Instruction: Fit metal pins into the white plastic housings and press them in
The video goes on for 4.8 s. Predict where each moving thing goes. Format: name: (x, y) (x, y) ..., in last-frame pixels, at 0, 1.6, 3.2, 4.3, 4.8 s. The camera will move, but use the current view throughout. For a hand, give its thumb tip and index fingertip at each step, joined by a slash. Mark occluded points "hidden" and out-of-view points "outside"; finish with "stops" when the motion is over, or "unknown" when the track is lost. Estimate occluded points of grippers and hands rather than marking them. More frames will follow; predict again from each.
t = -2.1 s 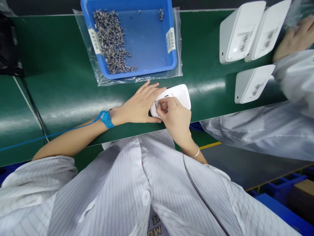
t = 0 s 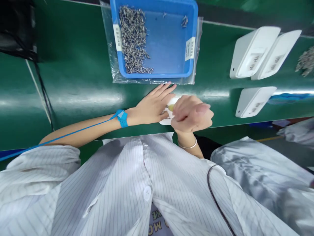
white plastic housing: (169, 111) (188, 113) hidden hidden hidden
white plastic housing: (254, 102) (254, 102) (254, 102) (267, 94) (177, 108)
left hand: (172, 114)/(177, 95) (185, 124)/(198, 99) unknown
right hand: (200, 106)/(180, 118) (210, 70)/(194, 90) (165, 29)/(164, 33) (256, 110)/(250, 106) (174, 115)/(172, 111)

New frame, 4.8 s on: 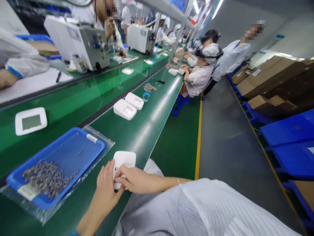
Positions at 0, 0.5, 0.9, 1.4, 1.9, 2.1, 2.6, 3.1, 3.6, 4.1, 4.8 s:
white plastic housing: (124, 167) (127, 163) (129, 163) (128, 164) (126, 170) (126, 171) (124, 173) (127, 165) (129, 162) (83, 161) outside
white plastic housing: (125, 109) (125, 109) (125, 109) (125, 109) (125, 109) (125, 109) (125, 109) (125, 109) (125, 109) (125, 109) (128, 122)
yellow-green pressing tool: hidden hidden hidden hidden (111, 175) (109, 173) (114, 169) (114, 182) (129, 147) hidden hidden
left hand: (124, 179)/(115, 161) (128, 181)/(117, 160) (130, 183)/(118, 160) (130, 183)/(118, 160) (119, 173)/(119, 161) (121, 172)/(119, 161) (121, 172)/(120, 161) (119, 177)/(118, 162) (141, 177)/(129, 153) unknown
right hand: (119, 179)/(118, 176) (121, 174)/(124, 174) (119, 175)/(124, 174) (120, 174)/(123, 173) (112, 154)/(114, 168) (112, 145)/(113, 161) (95, 168)/(106, 172) (120, 217)/(132, 202) (128, 129)/(134, 143) (123, 140)/(131, 149) (124, 133)/(128, 130)

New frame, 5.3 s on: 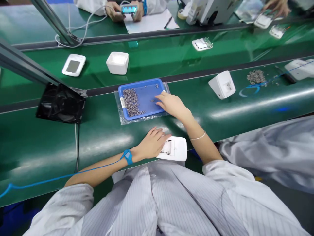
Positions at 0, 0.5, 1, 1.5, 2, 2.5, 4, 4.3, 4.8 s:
white plastic housing: (172, 148) (166, 139) stops
small metal pin: hidden hidden hidden (159, 102) (158, 101) (159, 100) (159, 101) (167, 121) (165, 144)
left hand: (164, 143)/(170, 135) (155, 102)/(155, 98) (158, 103)/(155, 108) (158, 101)/(156, 108) (157, 98)/(155, 106) (157, 102)/(158, 101) (160, 103)/(158, 102) (167, 126)/(167, 122) (162, 152)/(177, 127)
right hand: (159, 103)/(156, 98) (157, 99)/(157, 96) (159, 103)/(160, 103) (162, 101)/(160, 101) (162, 101)/(160, 100) (162, 101)/(160, 100) (159, 105)/(159, 102) (167, 122)/(165, 121) (169, 146)/(167, 146)

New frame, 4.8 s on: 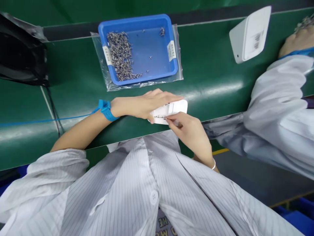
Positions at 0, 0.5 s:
white plastic housing: (170, 111) (178, 107)
left hand: (160, 127)/(183, 97) (167, 127)/(179, 95)
right hand: (169, 120)/(167, 120) (164, 111)/(166, 113)

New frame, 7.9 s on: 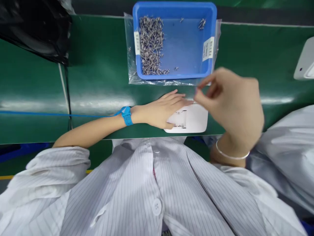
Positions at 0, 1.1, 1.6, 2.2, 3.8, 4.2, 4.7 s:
white plastic housing: (188, 117) (191, 117) (190, 117) (191, 115) (185, 121) (182, 119) (200, 121)
left hand: (175, 127)/(192, 104) (183, 134)/(195, 108) (182, 119)/(193, 105) (185, 125)/(191, 109) (179, 116)/(189, 103) (178, 118)/(196, 99) (196, 132)/(223, 98)
right hand: (194, 92)/(195, 88) (176, 118)/(177, 118) unknown

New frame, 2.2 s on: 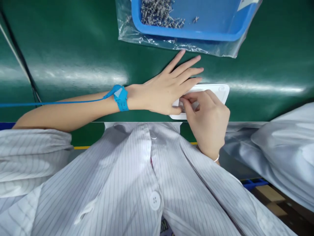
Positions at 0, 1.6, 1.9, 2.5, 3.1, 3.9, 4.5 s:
white plastic housing: (202, 98) (191, 105) (189, 103) (216, 108) hidden hidden hidden
white plastic housing: outside outside outside outside outside outside (282, 55)
left hand: (191, 110)/(202, 89) (184, 98)/(199, 82) (183, 101)/(212, 76) (204, 119)/(263, 72) unknown

